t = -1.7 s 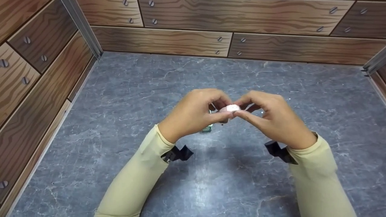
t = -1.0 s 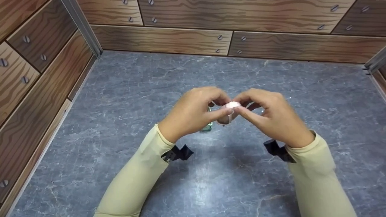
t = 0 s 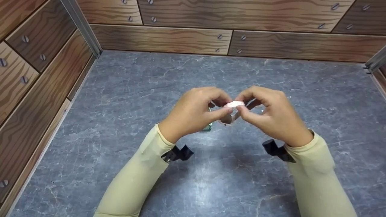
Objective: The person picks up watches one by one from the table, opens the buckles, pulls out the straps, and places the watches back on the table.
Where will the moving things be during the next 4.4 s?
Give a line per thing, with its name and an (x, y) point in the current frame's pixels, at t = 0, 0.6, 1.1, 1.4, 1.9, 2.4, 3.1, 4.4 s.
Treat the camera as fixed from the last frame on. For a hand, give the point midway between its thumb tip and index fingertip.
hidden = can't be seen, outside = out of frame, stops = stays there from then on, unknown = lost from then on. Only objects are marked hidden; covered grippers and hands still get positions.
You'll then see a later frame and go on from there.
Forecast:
pale pink wristwatch: (230, 115) (229, 118) (229, 119) (229, 118) (231, 117) (233, 116) (229, 120) (227, 125)
left hand: (237, 111) (235, 111) (236, 112) (235, 112) (232, 114) (230, 119) (231, 114) (238, 118)
right hand: (242, 109) (238, 109) (239, 109) (239, 108) (240, 105) (240, 104) (236, 109) (240, 118)

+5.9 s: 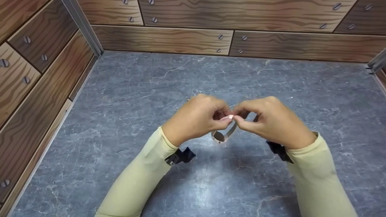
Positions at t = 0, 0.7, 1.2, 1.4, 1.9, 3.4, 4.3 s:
pale pink wristwatch: (222, 132) (226, 135) (226, 133) (227, 135) (228, 132) (229, 126) (229, 130)
left hand: (234, 122) (237, 124) (239, 122) (240, 123) (238, 119) (243, 116) (241, 119)
right hand: (237, 121) (243, 123) (242, 120) (243, 123) (248, 118) (248, 112) (245, 117)

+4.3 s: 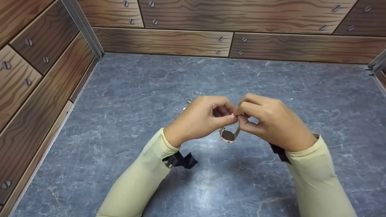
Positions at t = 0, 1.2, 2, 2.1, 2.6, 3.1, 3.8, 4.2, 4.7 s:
pale pink wristwatch: (229, 131) (228, 130) (228, 124) (226, 124) (224, 125) (225, 127) (228, 123) stops
left hand: (241, 121) (241, 119) (240, 113) (239, 115) (238, 119) (240, 117) (241, 111) (241, 112) (239, 114)
right hand: (245, 119) (241, 118) (239, 107) (238, 110) (236, 120) (239, 114) (244, 105) (242, 107) (241, 109)

